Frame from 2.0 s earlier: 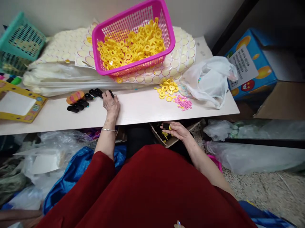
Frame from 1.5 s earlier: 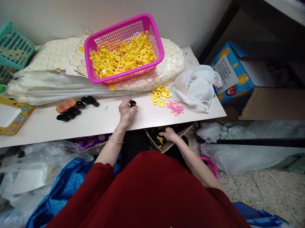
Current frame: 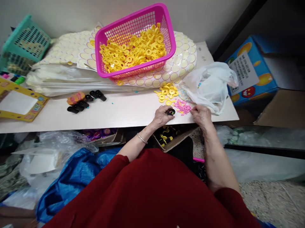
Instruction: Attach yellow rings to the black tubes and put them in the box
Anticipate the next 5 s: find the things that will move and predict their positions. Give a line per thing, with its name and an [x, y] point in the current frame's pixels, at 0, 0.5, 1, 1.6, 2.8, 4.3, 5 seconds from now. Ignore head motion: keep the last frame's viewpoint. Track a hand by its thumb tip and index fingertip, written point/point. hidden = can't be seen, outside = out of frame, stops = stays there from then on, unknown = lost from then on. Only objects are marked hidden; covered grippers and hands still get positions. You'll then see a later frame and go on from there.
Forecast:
yellow ring with handle: hidden hidden hidden hidden [171, 127] [171, 111] [171, 112]
left hand: [173, 117]/[173, 109] [173, 117]/[174, 110] [175, 116]/[174, 113] [174, 116]/[174, 113] [175, 125]/[174, 125] [171, 107]/[171, 109] [171, 107]/[172, 109]
right hand: [191, 110]/[190, 111] [192, 112]/[190, 113] [175, 111]/[173, 113] [174, 111]/[172, 114] [174, 124]/[170, 126] [169, 112]/[169, 112] [170, 105]/[171, 109]

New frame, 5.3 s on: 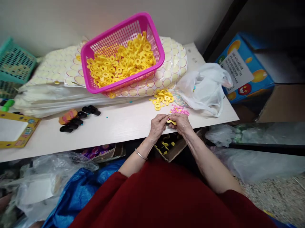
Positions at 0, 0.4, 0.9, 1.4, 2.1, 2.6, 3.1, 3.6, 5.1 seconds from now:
black tube: [168, 123] [173, 132] [169, 138] [165, 142] hidden hidden hidden hidden hidden
yellow ring with handle: [171, 122] [174, 128] [184, 139] [170, 143] hidden hidden hidden hidden hidden
black tube: [97, 112] [97, 112] [97, 112] [97, 112] [132, 115] [157, 120] [154, 121] stops
left hand: [170, 117]/[170, 117] [180, 135]/[176, 125] [187, 144]/[184, 139] [112, 111]/[105, 113] [136, 116]/[131, 113] [160, 122]/[159, 117] [160, 126]/[155, 117] [153, 123]/[147, 114] [92, 133]/[93, 130]
right hand: [165, 113]/[169, 117] [191, 125]/[179, 122] [181, 144]/[177, 132] [167, 143]/[167, 140] [177, 115]/[176, 117] [171, 112]/[170, 112] [170, 122]/[169, 121] [158, 127]/[153, 125] [104, 121]/[105, 110]

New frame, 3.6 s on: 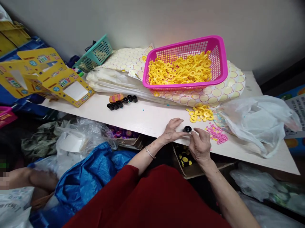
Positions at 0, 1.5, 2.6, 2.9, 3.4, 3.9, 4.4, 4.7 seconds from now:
black tube: [187, 129] [187, 129] [162, 133] [155, 134] [123, 137] [129, 134] [127, 132] [125, 132]
left hand: [186, 131]/[182, 120] [132, 116]/[133, 114] [187, 133]/[188, 132] [157, 135]/[158, 132] [127, 139]/[127, 135] [132, 136]/[131, 128] [132, 132]/[128, 128] [131, 132]/[128, 129]
right hand: [191, 136]/[187, 132] [140, 111]/[144, 102] unknown

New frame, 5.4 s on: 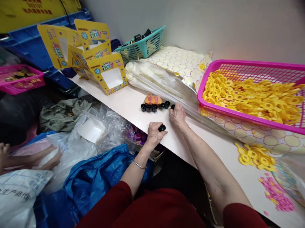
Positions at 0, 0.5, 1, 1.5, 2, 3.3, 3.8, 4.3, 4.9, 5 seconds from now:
black tube: [162, 128] [159, 122] stops
black tube: [173, 107] [176, 109] [180, 111] [184, 113] stops
black tube: [167, 104] [167, 104] [169, 106] [172, 107] [174, 108] stops
black tube: [162, 106] [162, 106] [162, 106] [161, 106] [177, 122] [179, 121] stops
orange block with pink stripes: [153, 99] [153, 99] [153, 99] [153, 99] [153, 99] [148, 96] [146, 98] [144, 98] stops
left hand: [166, 131]/[164, 124] [164, 125]/[161, 120] [164, 125]/[161, 119] [164, 126]/[161, 118] [164, 126]/[160, 117] [152, 100]/[147, 95] [148, 100]/[146, 98] [156, 105]/[155, 104] [154, 105]/[152, 103] [156, 111]/[151, 107]
right hand: [173, 110]/[173, 107] [173, 109]/[172, 106] [171, 105]/[169, 105] [163, 107]/[162, 105] [178, 123]/[178, 122] [158, 98]/[150, 96] [144, 93]/[143, 95] unknown

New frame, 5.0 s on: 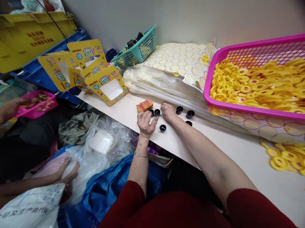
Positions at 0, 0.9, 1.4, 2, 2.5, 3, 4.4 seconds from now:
black tube: [163, 128] [154, 149] [153, 144] [156, 148] [171, 150] [257, 176] [278, 192]
left hand: [159, 118]/[154, 113] [157, 150]/[155, 144] [158, 141]/[158, 142] [160, 145]/[159, 146] [176, 153]/[174, 149] [262, 189]/[265, 174] [283, 200]/[291, 196]
right hand: [162, 109]/[160, 111] [162, 124]/[160, 127] [148, 137]/[152, 144] [156, 150]/[156, 152] [198, 141]/[199, 141] outside [300, 201]/[284, 195]

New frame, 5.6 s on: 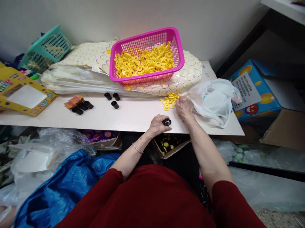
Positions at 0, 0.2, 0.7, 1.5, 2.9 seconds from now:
black tube: [167, 122] [168, 121] [168, 121] [168, 124] [179, 145]
yellow ring with handle: hidden [185, 104] [169, 132] [169, 121] [181, 142]
left hand: [171, 128]/[169, 118] [172, 123]/[168, 114] [171, 128]/[169, 127] [169, 118]/[170, 121] [182, 147]/[181, 139]
right hand: [177, 99]/[177, 101] [183, 100]/[183, 104] [164, 135]/[165, 124] [166, 122]/[166, 120] [191, 151]/[181, 136]

